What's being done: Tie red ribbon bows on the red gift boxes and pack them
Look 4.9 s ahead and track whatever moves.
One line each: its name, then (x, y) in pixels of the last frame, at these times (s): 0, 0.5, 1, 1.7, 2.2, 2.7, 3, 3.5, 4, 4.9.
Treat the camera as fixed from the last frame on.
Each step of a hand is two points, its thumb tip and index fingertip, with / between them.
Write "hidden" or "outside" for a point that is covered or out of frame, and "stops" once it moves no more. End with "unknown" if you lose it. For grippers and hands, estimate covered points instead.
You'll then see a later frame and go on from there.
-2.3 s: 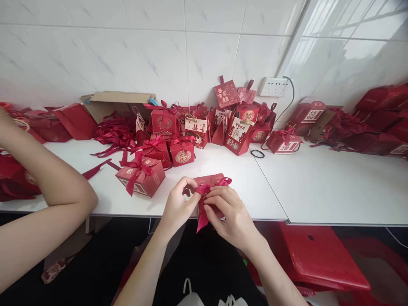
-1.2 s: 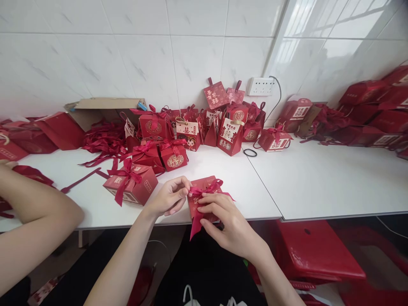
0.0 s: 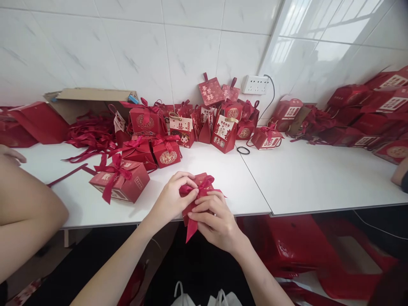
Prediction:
red gift box with cord handles: (198, 197) (198, 200) (199, 200) (200, 201) (200, 200) (200, 200) (203, 199) (199, 200) (201, 199) (281, 218)
red satin ribbon: (196, 193) (197, 190) (198, 190) (199, 190) (198, 189) (198, 190) (200, 191) (198, 190) (201, 193) (279, 229)
left hand: (197, 188)/(197, 192) (197, 189)/(197, 192) (198, 191)/(198, 192) (186, 179)/(176, 193) (183, 185)/(177, 199) (182, 185)/(176, 199) (186, 184)/(180, 199) (176, 196)/(174, 204) (185, 207)/(180, 229) (261, 246)/(271, 263)
right hand: (197, 216)/(189, 219) (203, 227)/(196, 217) (218, 197)/(228, 211) (210, 177)/(222, 186) (215, 178)/(220, 190) (217, 181)/(220, 192) (217, 181)/(219, 192) (223, 215)/(220, 173) (212, 217)/(215, 172) (270, 236)/(346, 216)

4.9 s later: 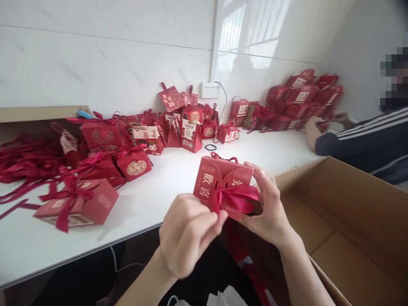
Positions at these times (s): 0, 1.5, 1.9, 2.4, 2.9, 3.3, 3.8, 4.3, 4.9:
red gift box with cord handles: (224, 187) (325, 197) (307, 198) (332, 196) (335, 197) (336, 199) (340, 199) (323, 201) (322, 186)
red satin ribbon: (228, 197) (323, 195) (297, 198) (328, 200) (345, 210) (347, 214) (351, 215) (319, 174) (314, 191)
left hand: (216, 214)/(219, 221) (277, 204)/(277, 213) (278, 204)/(277, 213) (310, 188)/(308, 188) (346, 221)/(354, 229) (350, 228)/(362, 241) (351, 230)/(362, 243) (276, 185)/(276, 185) (267, 167)/(268, 168)
right hand: (231, 209)/(260, 173) (328, 217)/(346, 197) (309, 216)/(320, 195) (323, 217)/(362, 197) (328, 220)/(383, 203) (331, 222)/(389, 207) (332, 222)/(392, 206) (342, 205)/(330, 201) (320, 208)/(345, 179)

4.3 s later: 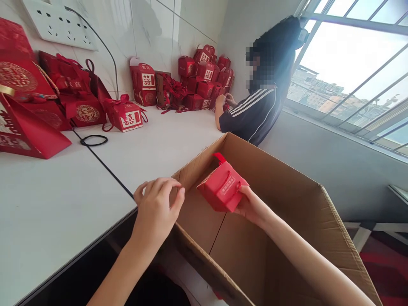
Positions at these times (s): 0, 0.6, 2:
red gift box with cord handles: (223, 187) (216, 184) (156, 241)
red satin ribbon: (220, 158) (212, 187) hidden
left hand: (180, 187)/(181, 187) (153, 175)/(163, 172) unknown
right hand: (236, 185)/(229, 181) (220, 200)/(232, 170) unknown

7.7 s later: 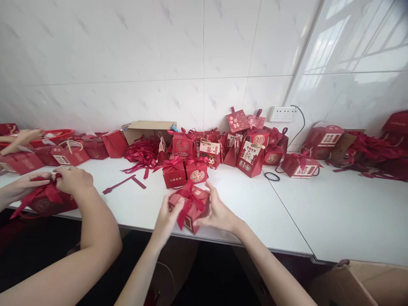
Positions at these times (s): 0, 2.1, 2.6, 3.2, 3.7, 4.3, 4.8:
red gift box with white emblem: (190, 208) (221, 237) (220, 233) (215, 233) (219, 235) (225, 235) (225, 232)
red satin ribbon: (189, 199) (214, 197) (215, 221) (216, 225) (220, 229) (226, 229) (227, 224)
left hand: (180, 197)/(176, 190) (203, 147)/(211, 149) (215, 193)/(215, 195) (217, 214)/(217, 211) (221, 215)/(219, 214) (225, 210)/(223, 215) (226, 210)/(225, 212)

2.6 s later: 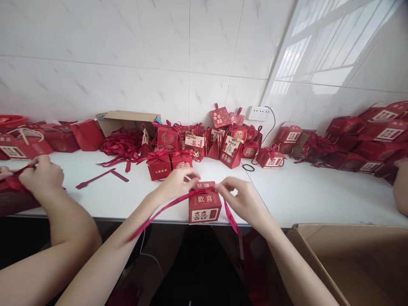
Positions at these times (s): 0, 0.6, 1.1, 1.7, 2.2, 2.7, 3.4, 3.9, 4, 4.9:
red gift box with white emblem: (205, 204) (202, 211) (205, 212) (210, 211) (210, 210) (212, 211) (213, 208) (214, 206) (215, 208) (216, 202)
red satin ribbon: (201, 192) (204, 202) (208, 205) (211, 204) (212, 201) (214, 201) (214, 200) (213, 198) (214, 199) (216, 195)
left hand: (200, 179)/(200, 181) (202, 198)/(202, 196) (205, 199)/(203, 198) (209, 194)/(207, 198) (209, 194)/(208, 196) (212, 195)/(212, 195) (210, 192)/(211, 193) (208, 191)/(210, 192) stops
right hand: (216, 185)/(218, 195) (210, 196)/(209, 202) (215, 199)/(216, 203) (216, 196)/(216, 199) (218, 195)/(218, 197) (216, 193)/(217, 196) (217, 192)/(217, 196) (219, 194)/(220, 196) (219, 193)/(221, 197) (211, 178)/(222, 185)

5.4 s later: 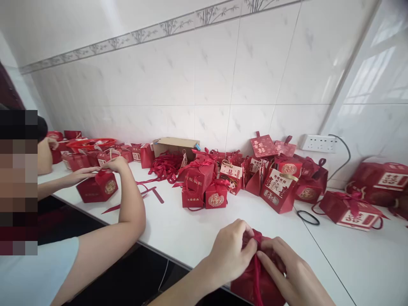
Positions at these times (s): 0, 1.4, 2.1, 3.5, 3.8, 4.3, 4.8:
red gift box with white emblem: (258, 274) (258, 259) stops
red satin ribbon: (257, 253) (292, 240) (275, 241) (271, 239) (271, 241) (266, 236) (267, 236)
left hand: (251, 239)/(255, 239) (233, 214)/(232, 208) (234, 226)/(227, 232) (239, 222)/(229, 234) (236, 224)/(229, 233) (228, 214)/(218, 226) (230, 223)/(224, 231)
right hand: (261, 253)/(260, 255) (379, 273)/(384, 268) (325, 245)/(341, 232) (277, 239)/(281, 255) (287, 243)/(288, 262) (280, 236)/(284, 250) (293, 232)/(298, 249)

